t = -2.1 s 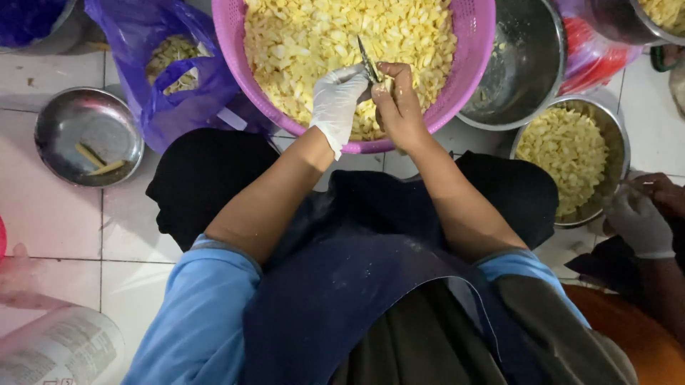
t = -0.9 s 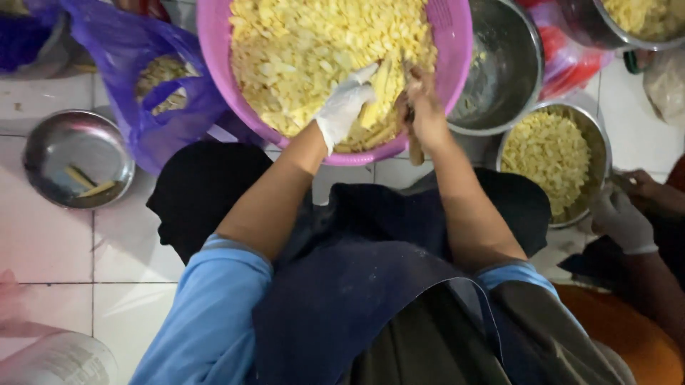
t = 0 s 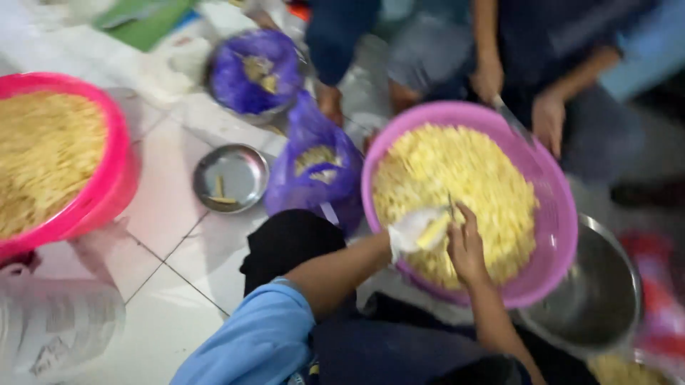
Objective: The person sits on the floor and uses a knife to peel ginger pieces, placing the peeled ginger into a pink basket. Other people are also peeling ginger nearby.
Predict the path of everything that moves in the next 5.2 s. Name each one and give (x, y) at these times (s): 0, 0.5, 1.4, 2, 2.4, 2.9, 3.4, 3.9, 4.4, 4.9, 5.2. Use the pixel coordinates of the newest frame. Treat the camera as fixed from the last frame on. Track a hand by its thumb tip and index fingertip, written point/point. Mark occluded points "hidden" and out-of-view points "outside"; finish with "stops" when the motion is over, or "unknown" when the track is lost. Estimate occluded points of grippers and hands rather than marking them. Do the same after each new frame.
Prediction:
small knife with wooden handle: (452, 222) (444, 230) (443, 239) (454, 236) (462, 237) (451, 240) (450, 237) (459, 238) (449, 236) (466, 224) (458, 230)
pale yellow ginger stick: (432, 231) (428, 229) (432, 235) (436, 232) (444, 235) (439, 235) (440, 237) (440, 232) (437, 235) (450, 237) (444, 232)
left hand: (434, 200)/(445, 187) (432, 191)/(441, 177) (438, 195)/(448, 184) (436, 193)/(445, 184) (442, 197)/(451, 189) (443, 194)/(452, 187) (444, 198)/(453, 193) (445, 195)/(454, 191) (444, 213)/(452, 214) (458, 218)/(460, 229) (460, 220)/(464, 226)
right hand: (454, 223)/(457, 204) (447, 231)/(450, 209) (453, 240)/(449, 219) (462, 236)/(463, 215) (470, 232)/(469, 213) (459, 241)/(456, 222) (460, 233)/(455, 217) (463, 239)/(464, 219) (453, 244)/(458, 221) (468, 234)/(477, 212) (458, 239)/(464, 216)

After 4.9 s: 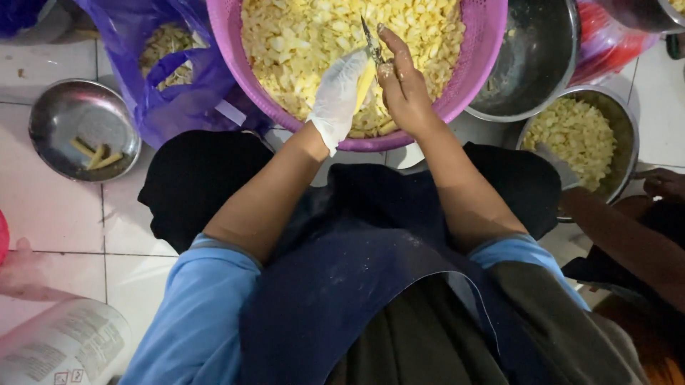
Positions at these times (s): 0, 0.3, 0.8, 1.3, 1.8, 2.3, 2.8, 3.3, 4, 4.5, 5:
small knife with wooden handle: (377, 57) (369, 72) (377, 73) (377, 84) (382, 71) (374, 80) (385, 61) (371, 85) (382, 67) (376, 64) (368, 78)
pale yellow ginger stick: (365, 83) (358, 80) (361, 77) (362, 78) (371, 79) (364, 65) (369, 77) (355, 74) (372, 80) (369, 79) (355, 63)
left hand: (364, 53)/(373, 66) (369, 53)/(378, 59) (370, 49)/(378, 45) (367, 44)/(376, 39) (362, 45)/(374, 39) (348, 36)/(358, 29) (371, 47)/(372, 32) (368, 39)/(366, 18) (372, 62)/(379, 42) (364, 56)/(372, 39) (368, 55)/(373, 41)
right hand: (384, 70)/(384, 32) (373, 83)/(369, 47) (383, 83)/(385, 41) (380, 92)/(383, 51) (388, 83)/(384, 43) (378, 89)/(376, 50) (387, 68)/(386, 39) (377, 97)/(374, 56) (392, 79)/(385, 45) (385, 77)/(381, 52) (376, 90)/(377, 47)

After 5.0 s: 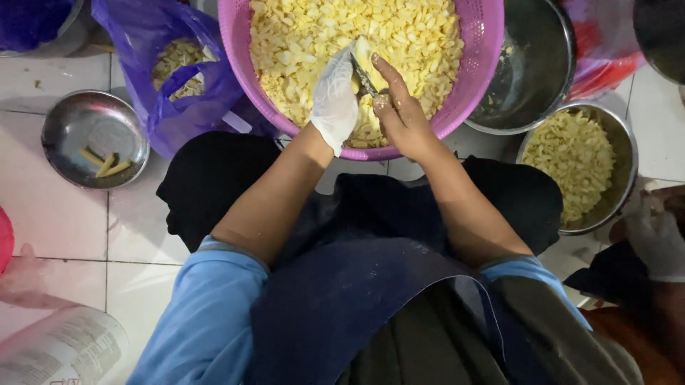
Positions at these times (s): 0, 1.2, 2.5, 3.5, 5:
small knife with wooden handle: (370, 90) (375, 94) (382, 97) (385, 87) (397, 75)
pale yellow ginger stick: (358, 77) (372, 70) (373, 72) (373, 66) (386, 74)
left hand: (370, 69)/(375, 57) (381, 52)/(377, 34) (370, 65)/(367, 48) (374, 78)/(368, 51) (389, 82)/(389, 64)
right hand: (378, 102)/(379, 62) (385, 103)/(377, 72) (392, 99)/(385, 66) (393, 105)/(392, 62) (397, 79)/(397, 74)

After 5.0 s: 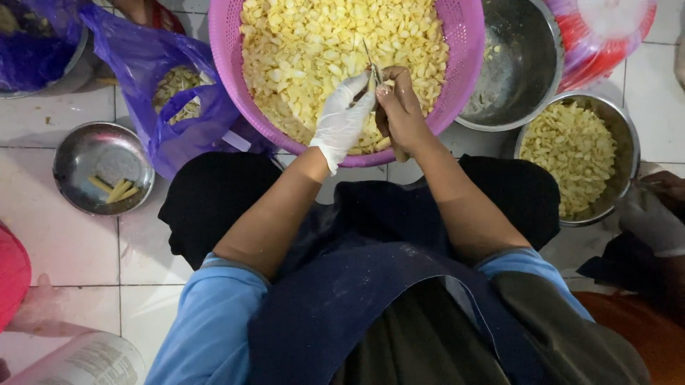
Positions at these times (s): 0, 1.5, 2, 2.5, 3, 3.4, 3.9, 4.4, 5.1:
small knife with wooden handle: (379, 83) (368, 92) (371, 92) (372, 87) (371, 84) (367, 91) (371, 89) (361, 89) (403, 94)
pale yellow ginger stick: (370, 83) (358, 73) (360, 69) (364, 75) (367, 81) (360, 70) (364, 75) (358, 74) hidden
left hand: (373, 91)/(373, 73) (360, 79)/(353, 57) (357, 76)/(351, 58) (368, 80)/(368, 63) (368, 87)/(370, 73) (361, 74)/(353, 56) (363, 79)/(358, 64) (358, 76)/(358, 62) (363, 96)/(368, 80)
right hand: (379, 87)/(380, 82) (372, 98)/(368, 65) (374, 99)/(372, 66) (374, 90)/(372, 75) (375, 90)/(379, 86) (373, 97)/(368, 64) (375, 89)/(374, 82) (369, 98)/(372, 73) (405, 91)/(402, 72)

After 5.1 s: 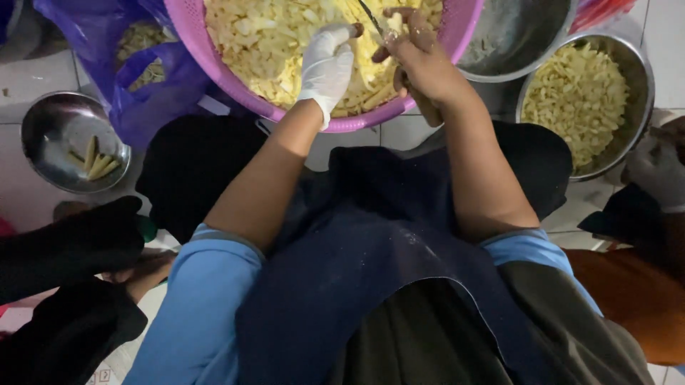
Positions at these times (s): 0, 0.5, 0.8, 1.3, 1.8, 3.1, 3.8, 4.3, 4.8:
small knife with wooden handle: (389, 43) (456, 46) (463, 43) (436, 43) (345, 54) (372, 42) (352, 60) (359, 37) (350, 49)
pale yellow ginger stick: hidden hidden hidden (373, 42) (324, 62) (338, 57) (338, 66) (339, 53) (339, 58)
left hand: (345, 48)/(350, 28) (377, 94)/(386, 93) (385, 92)/(387, 85) (373, 59)/(380, 50) (325, 35)/(337, 6) (340, 35)/(348, 41) (347, 38)/(350, 46) (336, 28)/(339, 50) (340, 37)/(345, 42)
right hand: (390, 40)/(387, 15) (451, 20)/outside (463, 15)/outside (444, 7)/outside (356, 64)/(341, 21) (374, 44)/(364, 17) (360, 69)/(352, 24) (362, 43)/(358, 6) (349, 52)/(339, 9)

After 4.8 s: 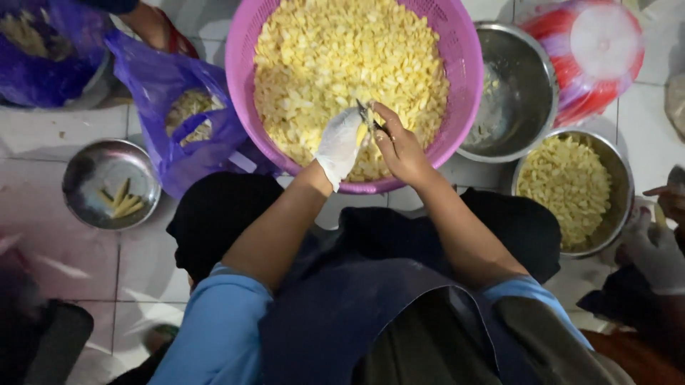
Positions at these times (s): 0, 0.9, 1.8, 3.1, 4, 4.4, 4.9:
pale yellow ginger stick: (362, 130) (367, 126) (372, 132) (366, 120) (366, 106) (370, 107) (380, 112)
left hand: (364, 114)/(368, 119) (355, 114)/(348, 94) (356, 112)/(357, 102) (368, 124)/(370, 109) (365, 107)/(361, 94) (374, 108)/(367, 92) (389, 117)/(382, 101)
right hand: (376, 129)/(371, 98) (381, 141)/(374, 116) (377, 134)/(372, 110) (382, 130)/(374, 100) (384, 141)/(379, 112) (389, 128)/(384, 105) (394, 124)/(392, 111)

